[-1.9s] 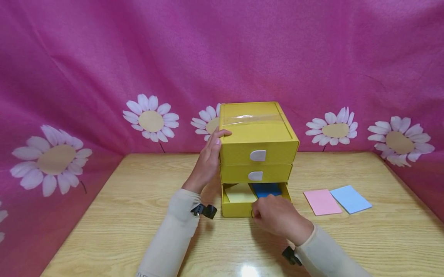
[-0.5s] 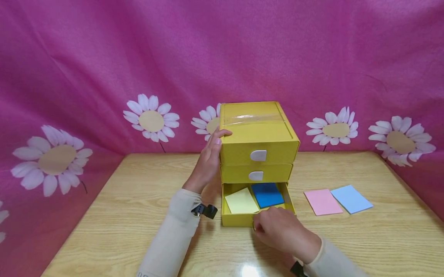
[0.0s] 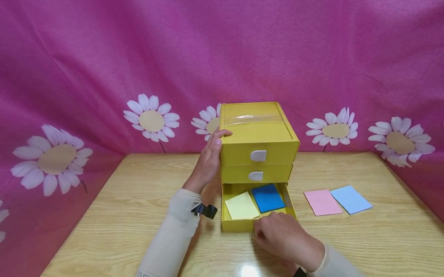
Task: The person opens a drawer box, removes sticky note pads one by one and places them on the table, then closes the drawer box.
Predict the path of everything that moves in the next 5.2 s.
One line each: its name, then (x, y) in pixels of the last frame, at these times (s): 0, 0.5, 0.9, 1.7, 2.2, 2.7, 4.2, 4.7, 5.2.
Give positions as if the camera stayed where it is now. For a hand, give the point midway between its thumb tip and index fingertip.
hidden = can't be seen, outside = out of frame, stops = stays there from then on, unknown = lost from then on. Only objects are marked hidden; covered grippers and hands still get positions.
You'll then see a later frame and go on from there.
right hand: (264, 232) (264, 237) (264, 239) (263, 242) (261, 238) (255, 226) (242, 207) (242, 211) (242, 215)

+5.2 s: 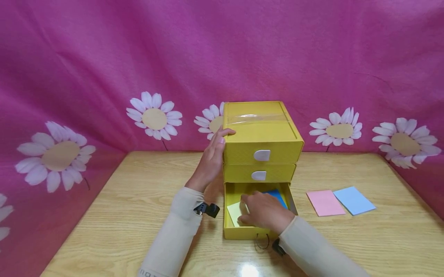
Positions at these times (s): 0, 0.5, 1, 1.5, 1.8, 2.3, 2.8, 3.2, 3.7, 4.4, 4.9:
pale yellow sticky note pad: (244, 212) (244, 212) (244, 212) (243, 212) (244, 211) (245, 210) (247, 207) (248, 205) (257, 205) (276, 204) (292, 205)
right hand: (245, 214) (239, 210) (239, 212) (237, 207) (238, 207) (240, 204) (242, 203) (246, 201) (256, 201) (275, 202) (289, 202)

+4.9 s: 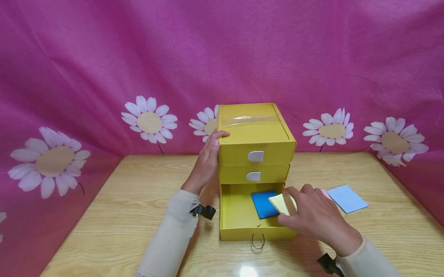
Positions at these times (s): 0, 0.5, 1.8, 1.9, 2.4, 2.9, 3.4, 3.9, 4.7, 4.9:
pale yellow sticky note pad: (286, 205) (297, 206) (320, 217) (321, 218) (328, 222) (332, 225) (334, 225) (336, 225) stops
right hand: (283, 202) (294, 205) (314, 215) (316, 217) (320, 218) (323, 220) stops

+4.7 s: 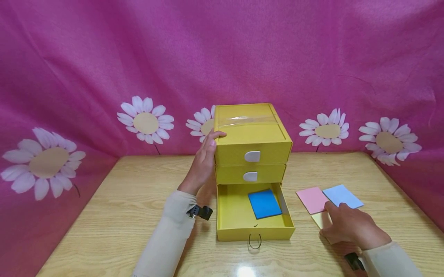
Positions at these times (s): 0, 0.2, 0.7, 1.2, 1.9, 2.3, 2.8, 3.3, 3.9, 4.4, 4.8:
right hand: (322, 219) (322, 220) (322, 215) (313, 213) (296, 203) (282, 198) (267, 202) (263, 201) (260, 203) stops

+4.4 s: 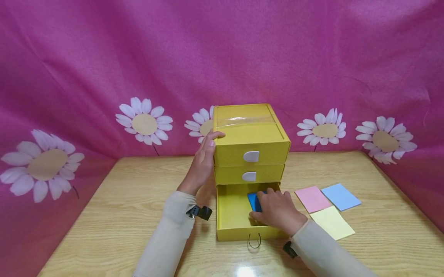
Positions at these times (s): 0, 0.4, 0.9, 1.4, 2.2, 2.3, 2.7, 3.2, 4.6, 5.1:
dark blue sticky note pad: (264, 204) (264, 203) (261, 202) (261, 202) (260, 202) (260, 202) (259, 203) (258, 202) (269, 200) (280, 201)
right hand: (256, 204) (257, 205) (254, 203) (253, 202) (254, 202) (254, 203) (252, 203) (253, 201) (266, 198) (278, 197)

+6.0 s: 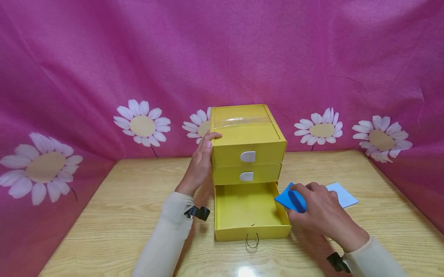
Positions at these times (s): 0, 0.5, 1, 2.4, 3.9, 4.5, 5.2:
dark blue sticky note pad: (293, 200) (304, 200) (315, 200) (349, 209) (362, 219) stops
right hand: (289, 197) (300, 196) (309, 198) (342, 204) (352, 215) (353, 215) (352, 210)

